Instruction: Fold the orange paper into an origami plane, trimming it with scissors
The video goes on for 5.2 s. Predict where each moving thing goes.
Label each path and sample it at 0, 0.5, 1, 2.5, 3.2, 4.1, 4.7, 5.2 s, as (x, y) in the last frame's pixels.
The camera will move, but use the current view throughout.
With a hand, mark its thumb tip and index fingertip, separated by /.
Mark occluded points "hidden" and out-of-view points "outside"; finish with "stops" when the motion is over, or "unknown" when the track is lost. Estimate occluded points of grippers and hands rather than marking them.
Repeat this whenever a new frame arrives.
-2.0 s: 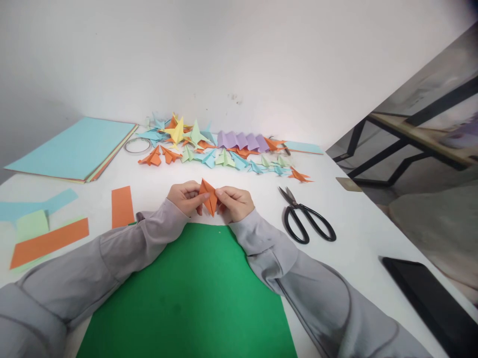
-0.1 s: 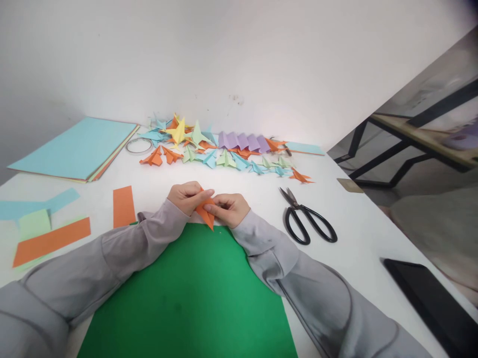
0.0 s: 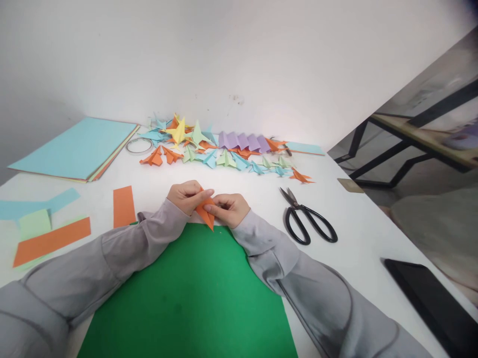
folded orange origami paper: (206, 211) (204, 209) (207, 211) (205, 204) (198, 195) (209, 181) (207, 179) (207, 184)
left hand: (214, 191)/(202, 206) (207, 180)/(206, 197) (216, 193)/(203, 196) (215, 194)/(207, 201) (214, 189)/(202, 198) (216, 179)/(208, 192) (213, 171)/(202, 193) (212, 170)/(198, 192)
right hand: (202, 207)/(206, 212) (202, 208)/(204, 213) (203, 206)/(205, 211) (201, 205)/(211, 213) (199, 212)/(208, 218) (203, 192)/(209, 204) (203, 187)/(208, 201) (200, 195)/(205, 213)

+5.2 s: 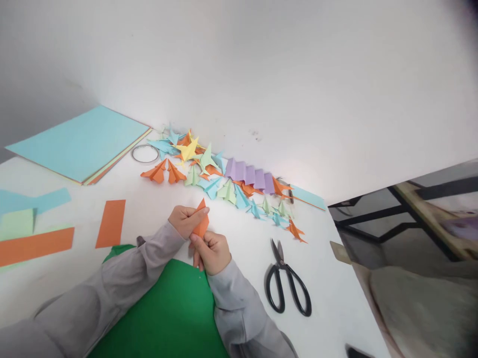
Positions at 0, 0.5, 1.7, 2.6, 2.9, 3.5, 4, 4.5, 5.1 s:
folded orange origami paper: (201, 221) (202, 229) (216, 225) (221, 220) (222, 219) (227, 219) (222, 217) (222, 221) (212, 229)
left hand: (210, 209)/(190, 226) (215, 209)/(200, 234) (220, 232)/(204, 239) (223, 239)/(216, 245) (221, 238)/(215, 243) (210, 232)/(215, 240) (221, 237)/(214, 242) (222, 238)/(216, 244) (220, 230)/(211, 242)
right hand: (190, 233)/(191, 249) (213, 217)/(199, 243) (225, 207)/(215, 226) (217, 209)/(216, 226) (219, 207)/(217, 223) (226, 206)/(221, 220) (205, 214)/(214, 223) (221, 206)/(215, 227) (221, 207)/(213, 225)

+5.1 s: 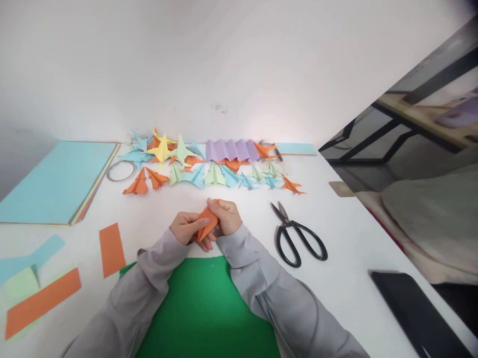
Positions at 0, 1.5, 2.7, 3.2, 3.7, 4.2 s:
folded orange origami paper: (208, 221) (200, 211) (199, 214) (205, 208) (210, 210) (213, 209)
left hand: (214, 219)/(212, 232) (194, 207)/(195, 205) (198, 204)/(195, 211) (213, 216)/(207, 225) (216, 219)/(211, 232) (215, 220)/(212, 229)
right hand: (208, 197)/(208, 217) (206, 202)/(205, 206) (201, 203)/(205, 217) (200, 203)/(203, 212) (202, 203)/(209, 214) (210, 196)/(213, 209)

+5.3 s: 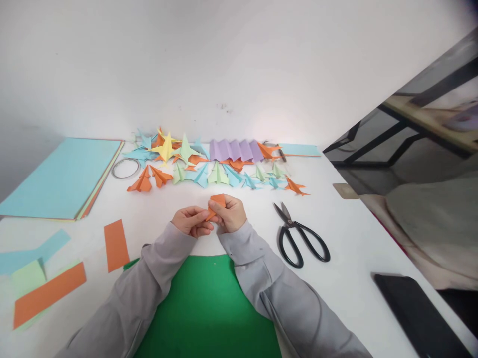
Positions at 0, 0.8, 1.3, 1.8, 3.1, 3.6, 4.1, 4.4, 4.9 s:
folded orange origami paper: (216, 207) (207, 206) (207, 206) (207, 210) (209, 217) (206, 217) (206, 218) (207, 216) (208, 226)
left hand: (213, 212)/(210, 216) (207, 206)/(203, 206) (205, 205)/(202, 198) (207, 207)/(207, 198) (205, 209)/(208, 207) (207, 206)/(207, 212) (212, 214)/(207, 214) (211, 212)/(206, 207) (217, 218)/(212, 228)
right hand: (209, 200)/(212, 207) (210, 198)/(211, 215) (210, 202)/(209, 195) (211, 204)/(209, 199) (208, 199)/(211, 215) (208, 200)/(211, 215) (207, 200)/(211, 217) (207, 199)/(212, 216) (207, 203)/(215, 224)

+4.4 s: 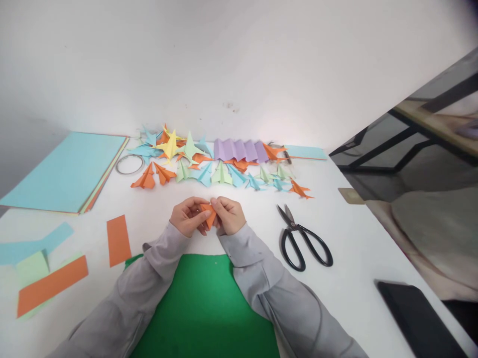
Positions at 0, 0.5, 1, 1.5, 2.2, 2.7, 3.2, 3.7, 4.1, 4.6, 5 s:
folded orange origami paper: (209, 215) (210, 225) (209, 228) (214, 214) (214, 211) (208, 213) (214, 208) (212, 209) (211, 206) (206, 203) (206, 202)
left hand: (214, 211)/(209, 206) (220, 217)/(214, 228) (219, 220)/(210, 233) (213, 213)/(213, 202) (207, 207)/(212, 199) (207, 202)/(206, 206) (207, 207)/(209, 202) (204, 207)/(207, 202) (207, 207)/(206, 199) (205, 204)/(200, 199) (206, 206)/(197, 195)
right hand: (210, 198)/(214, 215) (210, 202)/(217, 223) (205, 210)/(211, 228) (217, 195)/(221, 220) (214, 197)/(213, 214) (215, 197)/(212, 222) (214, 197)/(211, 217) (223, 192)/(211, 218) (218, 194)/(209, 204) (205, 206)/(210, 190) (203, 210)/(207, 202)

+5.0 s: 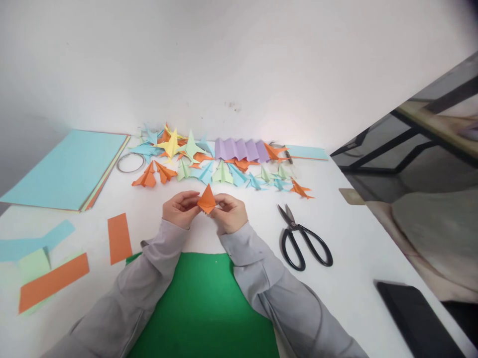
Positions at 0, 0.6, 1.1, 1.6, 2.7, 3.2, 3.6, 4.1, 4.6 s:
folded orange origami paper: (207, 201) (209, 207) (207, 213) (203, 222) (205, 223) (206, 215) (210, 210) (211, 210) (216, 207)
left hand: (207, 205)/(198, 194) (207, 205)/(201, 197) (206, 203)/(203, 199) (205, 202)/(203, 209) (201, 200)/(195, 216) (207, 200)/(202, 217) (205, 199)/(202, 219) (212, 204)/(205, 215) (214, 208)/(207, 220)
right hand: (204, 209)/(208, 201) (205, 208)/(209, 208) (206, 205)/(208, 204) (199, 214)/(204, 211) (201, 211)/(207, 214) (206, 204)/(214, 220) (206, 205)/(211, 217) (210, 201)/(207, 215) unknown

